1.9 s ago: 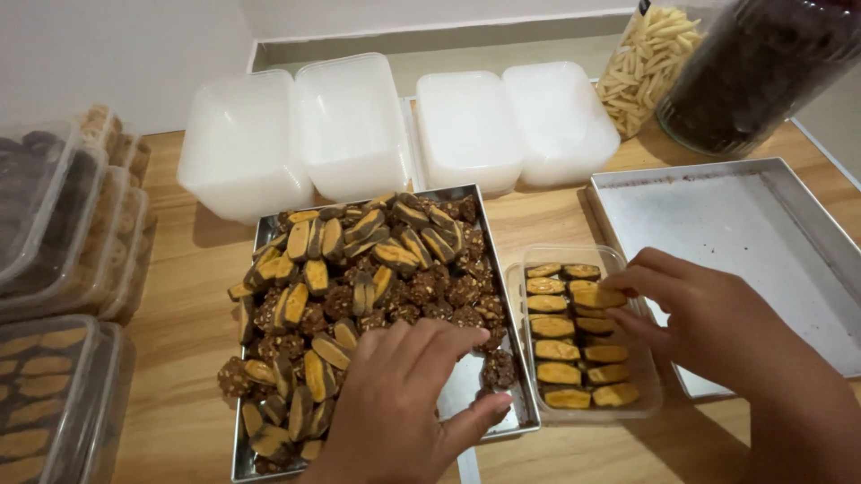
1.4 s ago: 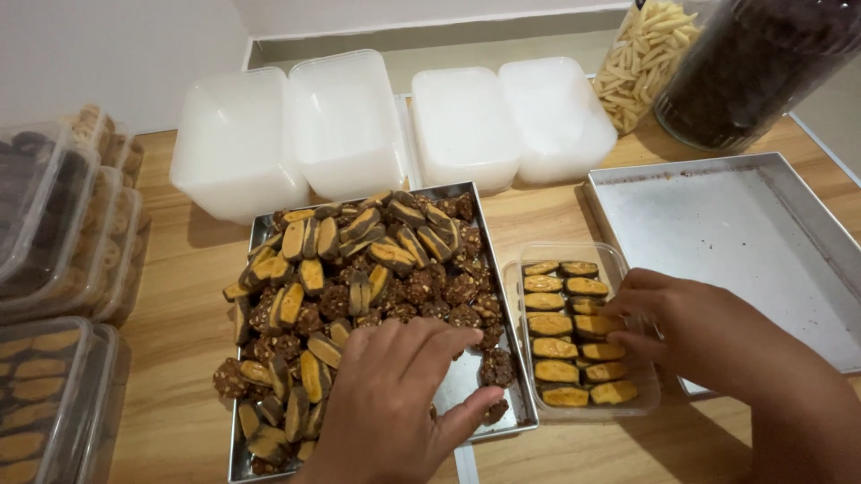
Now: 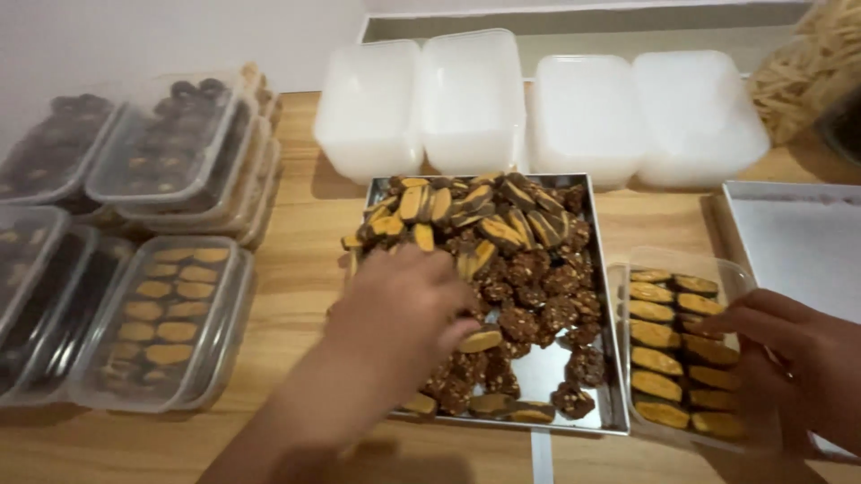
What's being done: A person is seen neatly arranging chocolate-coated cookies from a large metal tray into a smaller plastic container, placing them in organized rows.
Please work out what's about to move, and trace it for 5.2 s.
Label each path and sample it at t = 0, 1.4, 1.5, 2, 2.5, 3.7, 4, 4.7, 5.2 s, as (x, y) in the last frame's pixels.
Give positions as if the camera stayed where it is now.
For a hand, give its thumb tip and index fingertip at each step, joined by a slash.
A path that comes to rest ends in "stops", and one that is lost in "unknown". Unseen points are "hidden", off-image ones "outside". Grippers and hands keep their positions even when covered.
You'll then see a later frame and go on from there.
chocolate-edged orange cookie: (479, 340) (642, 421) (649, 416) (677, 311) (665, 310) (693, 289) (704, 321) (698, 311) (711, 328)
left hand: (482, 329)/(472, 312) (641, 417)/(628, 421) (648, 431)/(643, 419) (639, 400)/(643, 400) (616, 382)/(620, 375) (606, 361)/(598, 347) (606, 360)/(598, 347) (604, 359)/(597, 348) (600, 356)/(592, 349)
right hand: (757, 353)/(706, 331) (654, 436)/(633, 399) (656, 428)/(655, 403) (693, 324)/(691, 312) (676, 323)/(672, 309) (708, 312)/(700, 286) (696, 326)/(701, 321) (714, 327)/(702, 311) (732, 341)/(722, 345)

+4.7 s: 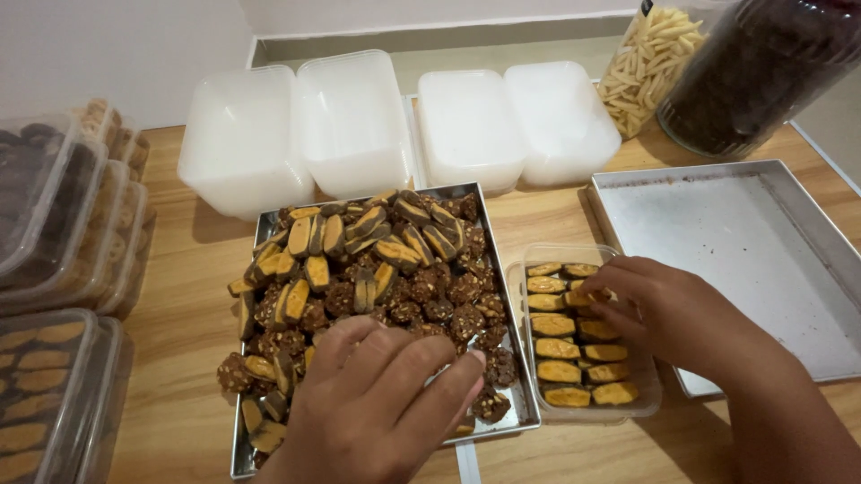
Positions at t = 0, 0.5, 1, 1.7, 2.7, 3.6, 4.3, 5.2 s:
chocolate-edged orange cookie: (584, 297) (596, 310) stops
chocolate-edged orange cookie: (363, 293) (363, 293) (363, 298) (364, 302) (513, 412) (560, 305) (549, 307) (552, 309)
left hand: (480, 374)/(473, 364) (478, 371)/(469, 366) (427, 318)/(408, 308) (369, 319)/(357, 267) (517, 459)/(521, 370) (531, 449)/(531, 390) (520, 450)/(517, 402) (514, 443)/(500, 393)
right hand: (598, 309)/(586, 296) (614, 319)/(607, 324) (628, 308)/(598, 312) (616, 295)/(594, 291) (569, 437)/(544, 396) (575, 315)/(562, 294) (564, 316)/(552, 304) (597, 329)/(552, 305)

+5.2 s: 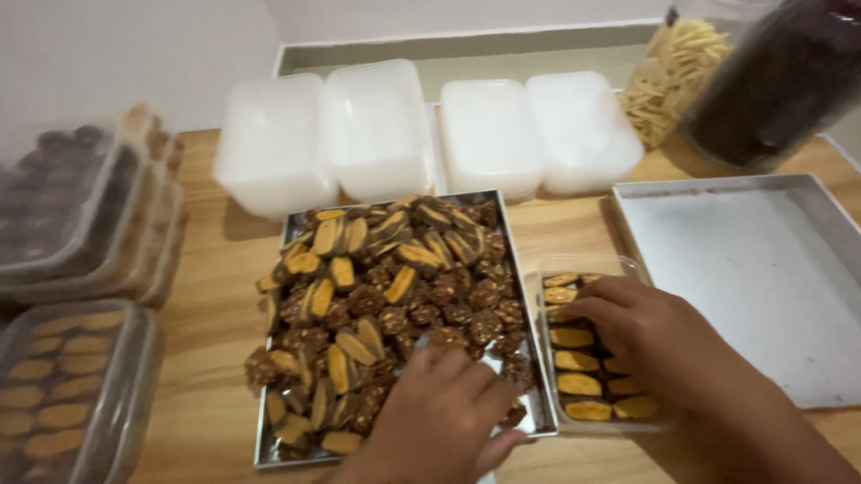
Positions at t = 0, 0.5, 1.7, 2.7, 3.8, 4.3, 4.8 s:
chocolate-edged orange cookie: (320, 297) hidden (350, 284) (612, 280) (610, 300) stops
left hand: (524, 443)/(511, 393) (344, 278)/(316, 246) (337, 300)/(328, 276) (521, 396)/(517, 348) (512, 396)/(498, 351) (396, 310)/(374, 270) (345, 340)/(338, 336)
right hand: (610, 334)/(566, 309) (601, 328)/(563, 310) (588, 321)/(567, 303) (621, 294)/(621, 274) (645, 312)/(610, 305) (636, 304)/(614, 290) (632, 300)/(611, 289)

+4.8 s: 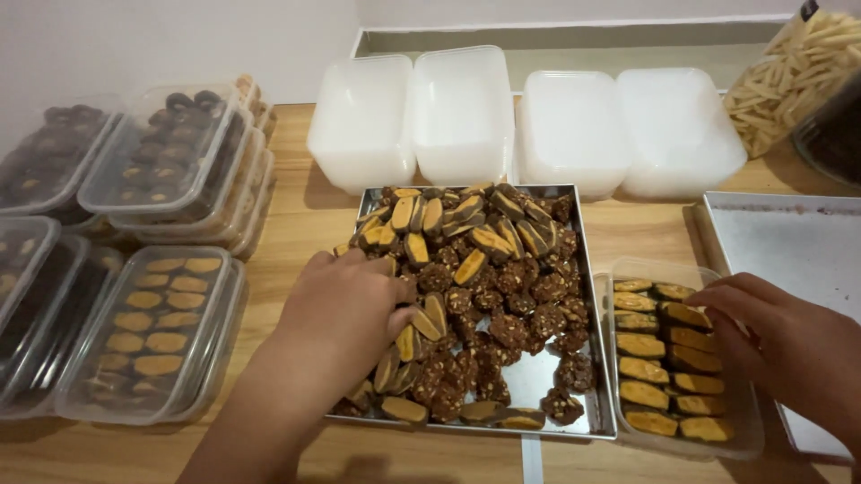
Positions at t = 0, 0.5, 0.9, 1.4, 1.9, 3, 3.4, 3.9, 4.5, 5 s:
chocolate-edged orange cookie: (424, 324) (431, 327) (571, 360) (624, 392) (698, 292) (688, 294) stops
chocolate-edged orange cookie: (436, 313) (436, 313) (436, 313) (436, 313) (436, 313) (436, 313) (436, 313) (440, 316) (484, 323) (617, 396)
left hand: (416, 313)/(407, 308) (417, 329)/(408, 323) (548, 352)/(529, 364) (621, 409)/(607, 397) (605, 384)/(606, 377) (575, 350)/(561, 334) (450, 283)/(438, 265) (424, 307)/(436, 301) (429, 325)/(471, 311) (622, 413)/(608, 404)
right hand: (717, 317)/(694, 303) (708, 315)/(690, 301) (644, 371)/(635, 342) (616, 401)/(623, 380) (707, 307)/(712, 295) (724, 313)/(698, 304) (722, 318)/(701, 301) (717, 298)/(694, 286) (667, 332)/(657, 315) (615, 415)/(613, 385)

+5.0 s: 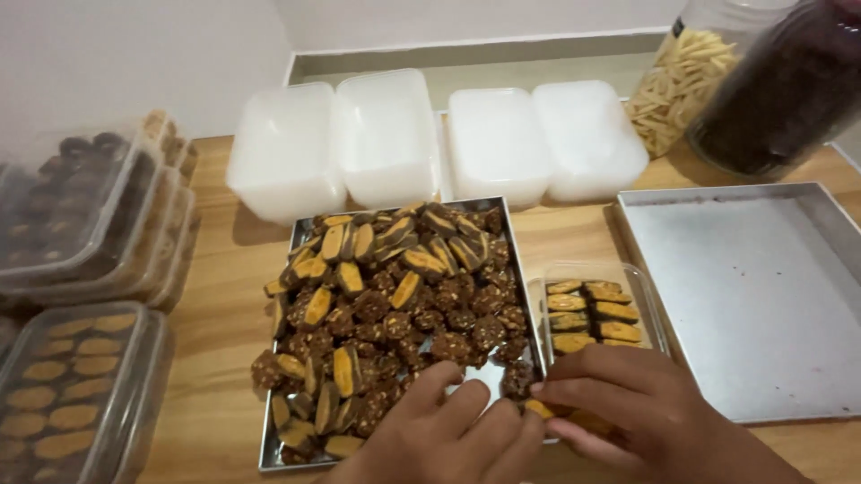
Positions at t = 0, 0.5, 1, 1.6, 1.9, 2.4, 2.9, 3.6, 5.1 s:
chocolate-edged orange cookie: (541, 407) (621, 279) (608, 281) stops
chocolate-edged orange cookie: (274, 288) (274, 288) (274, 288) hidden hidden hidden (278, 284) (279, 278) (545, 378)
left hand: (539, 427)/(531, 418) (531, 411)/(527, 393) (538, 407)/(523, 398) (410, 312)/(390, 300) (329, 303)/(317, 282) (267, 266)/(269, 264) (226, 302)/(268, 273) (250, 291)/(269, 275) (530, 378)/(532, 351)
right hand: (545, 425)/(540, 396) (623, 291)/(623, 275) (620, 289)/(614, 280) (639, 313)/(612, 283) (640, 280)/(611, 270) (634, 273)/(615, 273) (635, 275)/(613, 275) (628, 281)/(612, 275) (556, 394)/(554, 360)

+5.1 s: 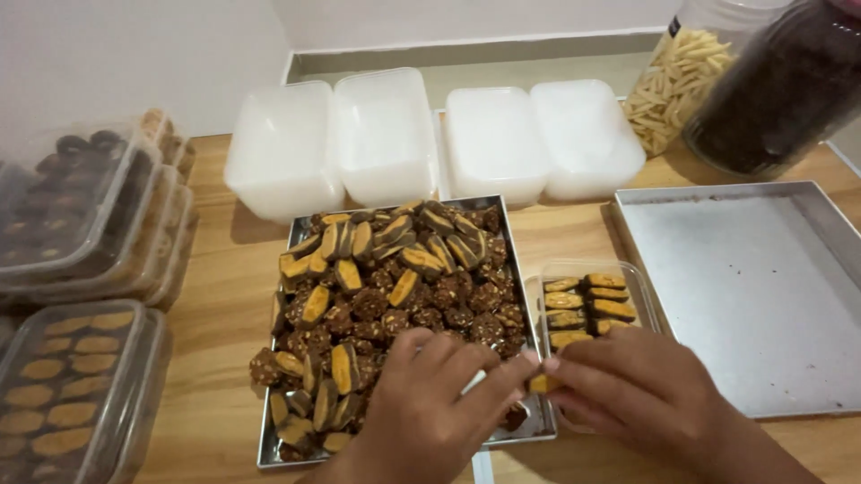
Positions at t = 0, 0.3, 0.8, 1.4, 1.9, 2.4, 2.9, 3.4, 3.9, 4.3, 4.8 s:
chocolate-edged orange cookie: (542, 380) (610, 273) (571, 296) stops
chocolate-edged orange cookie: (311, 372) (311, 372) (311, 372) hidden hidden (312, 370) (509, 368) (606, 274) (572, 283) stops
left hand: (527, 380)/(529, 354) (520, 380)/(520, 337) (510, 372)/(508, 340) (380, 285)/(373, 258) (314, 374)/(309, 344) (313, 377)/(308, 381) (494, 394)/(496, 356) (538, 431)/(532, 345) outside/(558, 428) outside/(553, 434) outside/(552, 433)
right hand: (553, 397)/(551, 363) (614, 287)/(616, 266) (581, 308)/(571, 287) (610, 316)/(566, 297) (604, 306)/(565, 296) (606, 301)/(576, 294) (563, 406)/(566, 355) (611, 293)/(616, 264) (588, 292)/(579, 280) (615, 308)/(574, 284) (645, 302)/(604, 285)

